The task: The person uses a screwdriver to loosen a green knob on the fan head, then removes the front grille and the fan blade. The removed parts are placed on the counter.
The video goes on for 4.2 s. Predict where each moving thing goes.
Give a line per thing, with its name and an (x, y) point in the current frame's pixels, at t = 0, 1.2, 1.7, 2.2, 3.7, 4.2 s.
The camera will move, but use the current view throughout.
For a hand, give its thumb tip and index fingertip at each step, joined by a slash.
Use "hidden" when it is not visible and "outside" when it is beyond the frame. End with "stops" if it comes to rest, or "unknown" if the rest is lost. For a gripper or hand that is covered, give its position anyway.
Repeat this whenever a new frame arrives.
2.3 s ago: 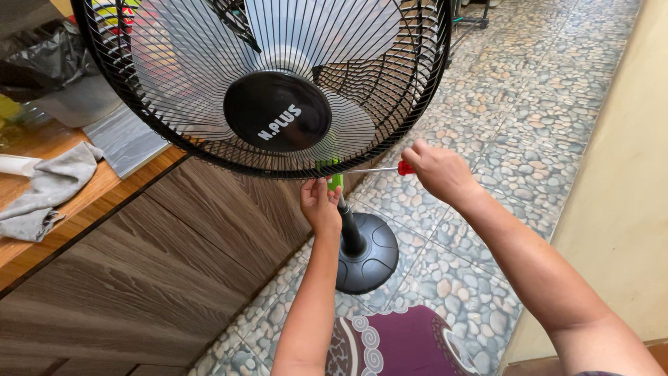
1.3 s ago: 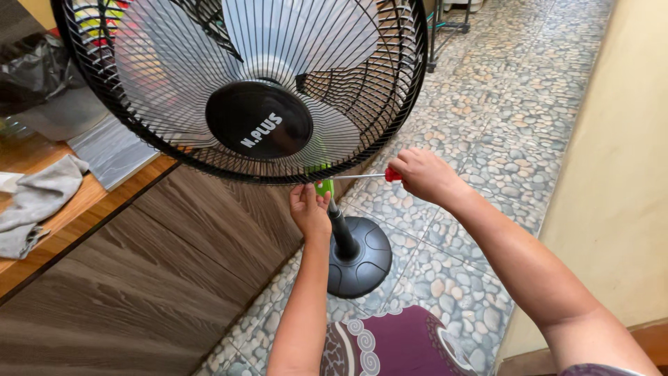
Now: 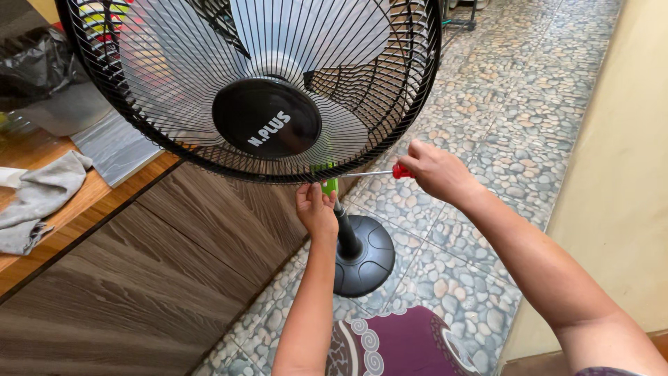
red and black handled screwdriver: (398, 171) (395, 168) (408, 181) (345, 183) (345, 181) (407, 156)
right hand: (410, 171)/(399, 162) (408, 174)/(398, 163) (413, 192)/(410, 184) (329, 183)/(331, 182) (331, 180)/(327, 180) (389, 159)/(389, 146)

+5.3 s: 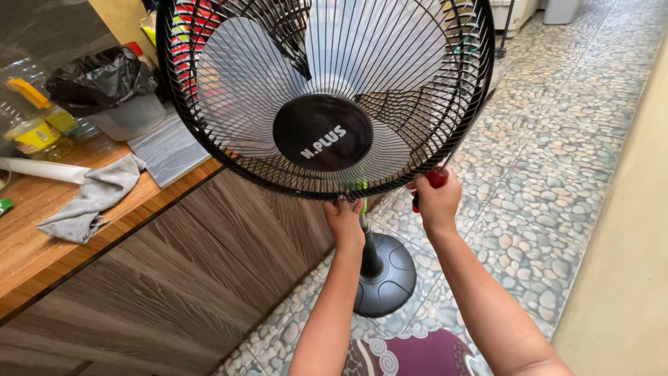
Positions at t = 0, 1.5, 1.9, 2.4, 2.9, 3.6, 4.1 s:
red and black handled screwdriver: (438, 175) (499, 115) (506, 123) (432, 235) (428, 224) (431, 206) (432, 205)
left hand: (342, 196)/(339, 190) (346, 189)/(341, 184) (345, 194)/(344, 191) (342, 199)/(349, 195) stops
right hand: (420, 175)/(422, 171) (471, 124)/(473, 121) (477, 125)/(478, 122) (428, 241)/(427, 232) (425, 236)/(421, 218) (428, 217)/(423, 201) (429, 212)/(423, 197)

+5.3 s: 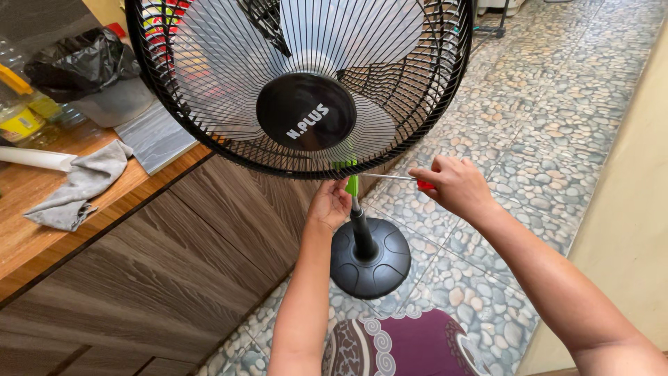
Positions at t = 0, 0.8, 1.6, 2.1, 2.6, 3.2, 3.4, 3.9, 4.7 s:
right hand: (421, 188)/(411, 174) (428, 188)/(416, 168) (431, 174)/(421, 165) (427, 179)/(417, 161) (429, 179)/(417, 162) (429, 180)/(417, 161) (430, 178)/(418, 162) (429, 182)/(423, 168) (431, 177)/(427, 168)

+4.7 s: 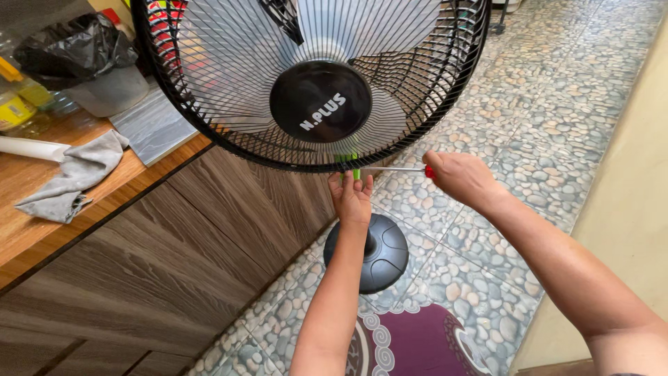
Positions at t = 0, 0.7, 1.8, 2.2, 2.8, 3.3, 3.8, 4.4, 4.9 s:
red and black handled screwdriver: (427, 170) (424, 173) (373, 180) (371, 178) (374, 174) stops
right hand: (436, 173)/(433, 164) (432, 178)/(421, 164) (365, 169)/(361, 172) (361, 172)/(359, 173) (363, 169)/(363, 169) (362, 170)/(371, 154) stops

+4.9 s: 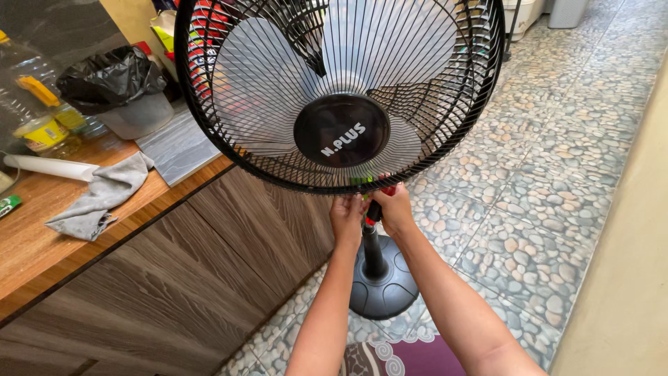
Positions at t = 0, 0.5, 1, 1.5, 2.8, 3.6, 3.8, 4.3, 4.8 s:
red and black handled screwdriver: (386, 193) (385, 195) (386, 193) (385, 195) (407, 204) (416, 199) (410, 193) (408, 193) (403, 208)
right hand: (371, 193)/(377, 179) (368, 195)/(374, 183) (370, 190)/(376, 178) (370, 194)/(377, 180) (391, 193)/(399, 180) (398, 188)/(402, 183) (399, 187)/(400, 180) (400, 183)/(399, 181) (391, 203)/(391, 198)

